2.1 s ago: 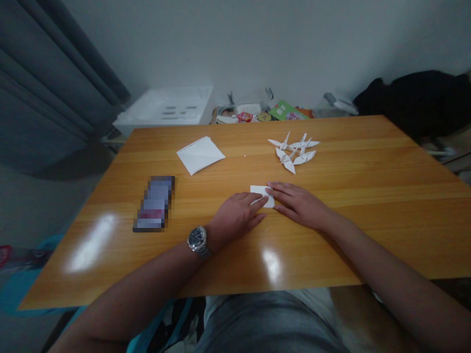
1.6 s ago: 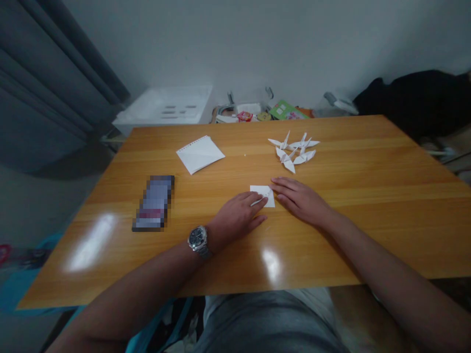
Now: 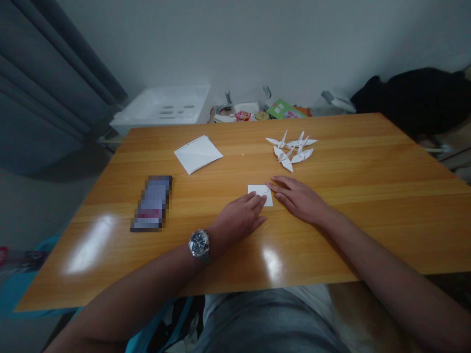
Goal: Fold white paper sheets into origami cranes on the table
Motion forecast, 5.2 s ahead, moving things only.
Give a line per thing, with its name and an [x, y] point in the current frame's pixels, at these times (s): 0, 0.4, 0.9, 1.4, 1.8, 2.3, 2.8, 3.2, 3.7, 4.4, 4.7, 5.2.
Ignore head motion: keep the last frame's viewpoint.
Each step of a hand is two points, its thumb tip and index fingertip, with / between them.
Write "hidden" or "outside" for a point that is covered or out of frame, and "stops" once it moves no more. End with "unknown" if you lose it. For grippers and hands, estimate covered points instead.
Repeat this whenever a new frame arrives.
left hand: [267, 220]/[267, 201] [263, 218]/[265, 198] [264, 218]/[265, 198] [264, 218]/[264, 198] [265, 217]/[264, 198] [264, 217]/[264, 196] [264, 217]/[264, 197] [265, 219]/[265, 198] [260, 216]/[263, 203] [255, 215]/[260, 207] stops
right hand: [277, 196]/[267, 184] [281, 195]/[269, 185] [278, 197]/[267, 186] [278, 197]/[268, 187] [278, 194]/[268, 183] [279, 195]/[270, 187] [279, 192]/[270, 184] [274, 203]/[262, 189] stops

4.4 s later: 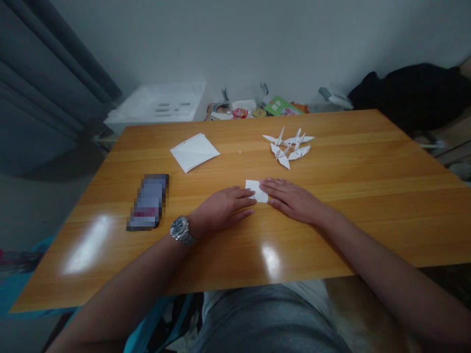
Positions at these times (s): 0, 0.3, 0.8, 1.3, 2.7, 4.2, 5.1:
left hand: [252, 213]/[257, 204] [251, 215]/[260, 202] [251, 216]/[259, 203] [257, 217]/[261, 199] [250, 206]/[251, 188] [252, 213]/[259, 196] [252, 211]/[256, 194]

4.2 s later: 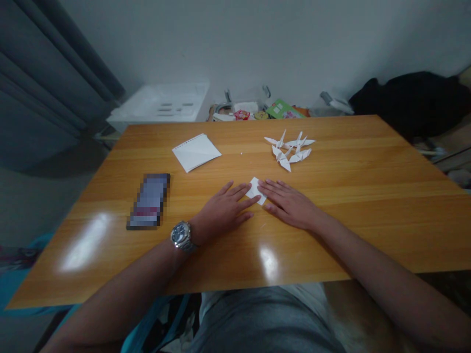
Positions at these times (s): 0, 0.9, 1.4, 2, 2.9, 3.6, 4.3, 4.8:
left hand: [252, 214]/[259, 197] [252, 213]/[256, 195] [251, 211]/[256, 196] [251, 210]/[255, 194] [250, 208]/[255, 193] [254, 210]/[258, 195] [252, 206]/[255, 196] [250, 201]/[252, 197]
right hand: [266, 207]/[256, 187] [265, 207]/[257, 188] [271, 208]/[259, 194] [271, 215]/[260, 197] unknown

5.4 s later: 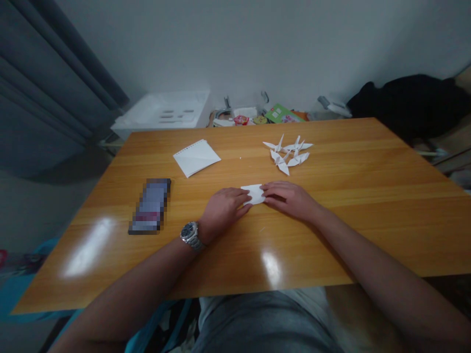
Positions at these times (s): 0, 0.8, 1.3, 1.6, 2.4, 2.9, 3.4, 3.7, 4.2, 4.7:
left hand: [251, 205]/[252, 199] [251, 203]/[251, 200] [248, 193]/[246, 193] [249, 197]/[247, 183] [254, 211]/[259, 198] [249, 206]/[254, 193] stops
right hand: [266, 201]/[262, 199] [265, 198]/[263, 199] [265, 191]/[268, 183] [266, 191]/[268, 186] [266, 192]/[263, 188] [264, 203]/[257, 197] [268, 198]/[262, 193] [271, 200]/[262, 194] [267, 203]/[258, 197] [268, 199]/[264, 199]

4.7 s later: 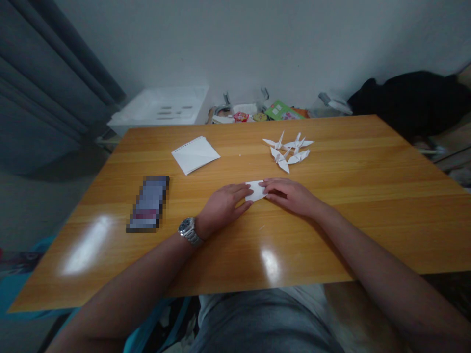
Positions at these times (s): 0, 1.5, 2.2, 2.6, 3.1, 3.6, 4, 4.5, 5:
left hand: [251, 203]/[253, 193] [262, 217]/[270, 201] [264, 218]/[268, 202] [263, 218]/[268, 203] [262, 214]/[267, 203] [261, 215]/[266, 204] [260, 217]/[265, 206] [263, 221]/[269, 202] [264, 219]/[269, 203]
right hand: [268, 197]/[263, 197] [269, 184]/[271, 186] stops

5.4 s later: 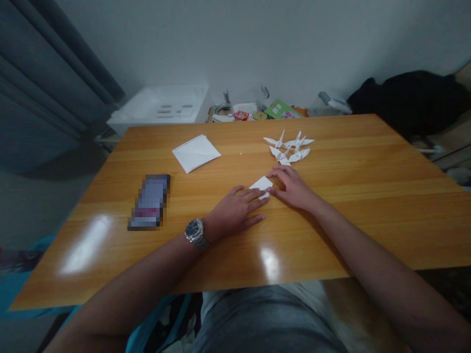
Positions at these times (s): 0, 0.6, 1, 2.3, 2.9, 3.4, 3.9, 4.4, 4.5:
right hand: [268, 189]/[268, 178] [271, 180]/[265, 174] [272, 177]/[266, 173] [273, 181]/[269, 178] [272, 186]/[267, 183] [272, 185]/[266, 183] [271, 184]/[267, 182] stops

